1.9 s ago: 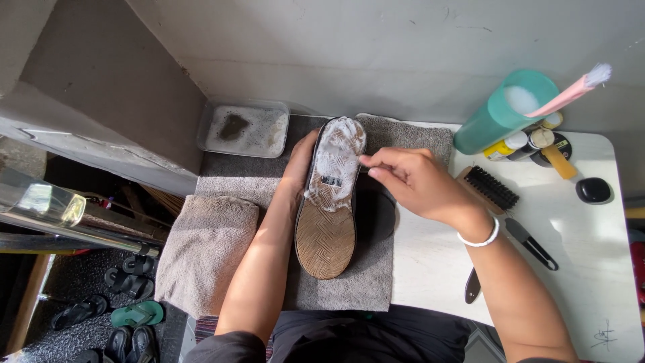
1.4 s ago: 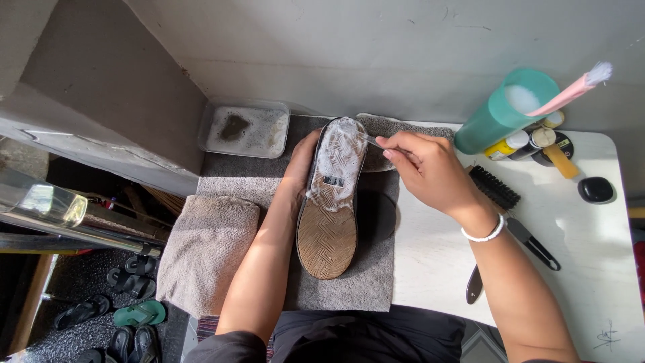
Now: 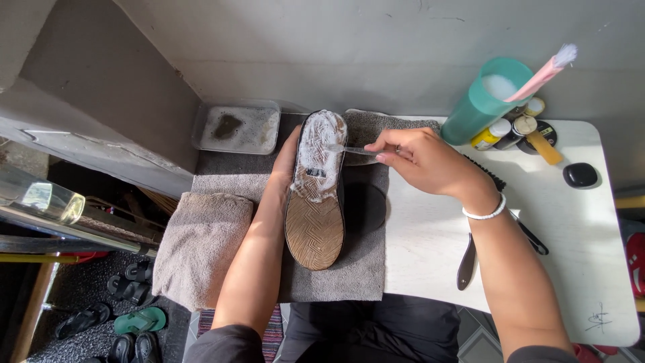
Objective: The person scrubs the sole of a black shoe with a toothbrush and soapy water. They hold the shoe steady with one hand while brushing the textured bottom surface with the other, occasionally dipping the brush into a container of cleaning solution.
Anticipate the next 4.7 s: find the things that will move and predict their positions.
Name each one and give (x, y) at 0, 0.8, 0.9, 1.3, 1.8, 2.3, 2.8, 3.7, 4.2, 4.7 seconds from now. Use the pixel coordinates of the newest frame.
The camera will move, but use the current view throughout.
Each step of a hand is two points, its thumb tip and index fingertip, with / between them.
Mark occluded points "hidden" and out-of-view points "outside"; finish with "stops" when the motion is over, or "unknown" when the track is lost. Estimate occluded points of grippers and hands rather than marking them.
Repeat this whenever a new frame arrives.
translucent gray toothbrush: (367, 151) (378, 147) (379, 147) (377, 143) (377, 138) (369, 150) (359, 149) (351, 154) (350, 153) (365, 131)
left hand: (314, 115)/(328, 124) (317, 117)/(330, 125) (316, 116)/(329, 123) (316, 115)/(329, 122) (318, 119)/(330, 126) (320, 121)/(332, 128) (319, 121)/(332, 128) (322, 124)/(333, 130) stops
right hand: (381, 162)/(374, 163) (393, 151)/(385, 152) (392, 155)/(386, 156) (388, 152)/(381, 152) (385, 151)/(380, 149) (383, 152)/(377, 153) (374, 150)/(367, 147) (367, 156)/(360, 152) (363, 151)/(355, 151) (375, 148)/(365, 144)

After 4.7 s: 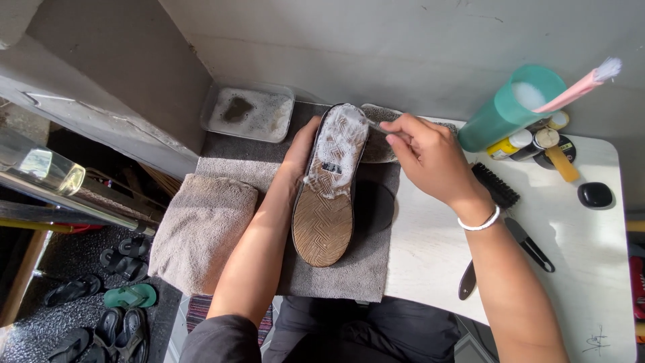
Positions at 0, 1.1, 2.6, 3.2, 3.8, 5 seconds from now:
translucent gray toothbrush: (383, 130) (389, 131) (365, 155) (356, 161) (372, 157) (387, 163)
right hand: (391, 148)/(382, 144) (401, 150)/(395, 147) (381, 153)/(380, 160) (372, 151)/(378, 160) (386, 153)/(391, 160) (398, 158)/(405, 167)

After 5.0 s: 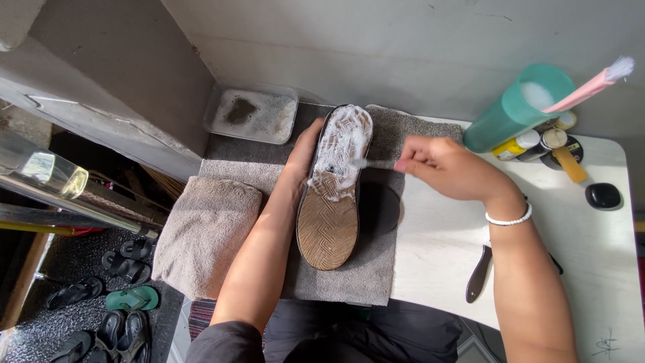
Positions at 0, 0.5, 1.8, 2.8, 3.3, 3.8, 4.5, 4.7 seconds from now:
translucent gray toothbrush: (393, 164) (401, 161) (374, 159) (370, 152) (371, 156) (395, 125) (380, 147) (378, 151)
right hand: (404, 159)/(411, 168) (411, 152)/(415, 162) (390, 150)/(393, 161) (382, 146)/(389, 159) (388, 147)/(394, 158) (409, 128)/(411, 141) (395, 144)/(399, 155) (395, 143)/(399, 155)

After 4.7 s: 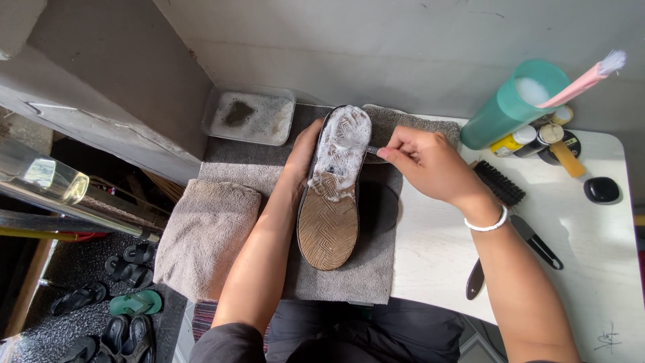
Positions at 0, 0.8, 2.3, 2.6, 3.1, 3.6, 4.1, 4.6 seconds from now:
translucent gray toothbrush: (374, 150) (385, 133) (375, 153) (377, 148) (376, 152) (386, 139) (384, 149) (379, 159)
right hand: (391, 142)/(395, 153) (392, 141)/(396, 153) (391, 146)/(397, 156) (390, 145)/(395, 156) (389, 147)/(394, 158) (390, 149)/(395, 159) (399, 144)/(405, 153) (391, 161)/(398, 169)

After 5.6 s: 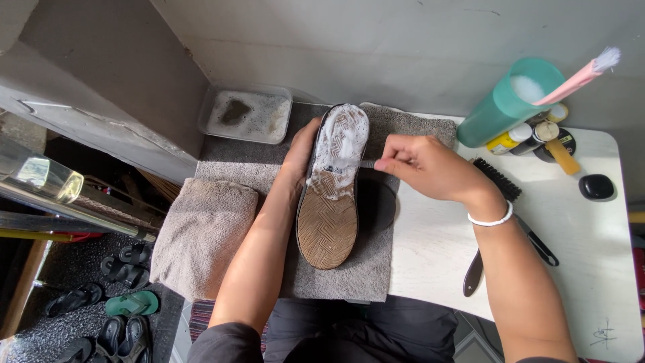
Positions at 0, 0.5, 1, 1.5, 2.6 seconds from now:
translucent gray toothbrush: (371, 163) (373, 146) (370, 144) (381, 139) (363, 157)
right hand: (384, 156)/(390, 166) (384, 149)/(389, 159) (382, 147)/(387, 157) (393, 139)/(398, 149) (376, 153)/(382, 162)

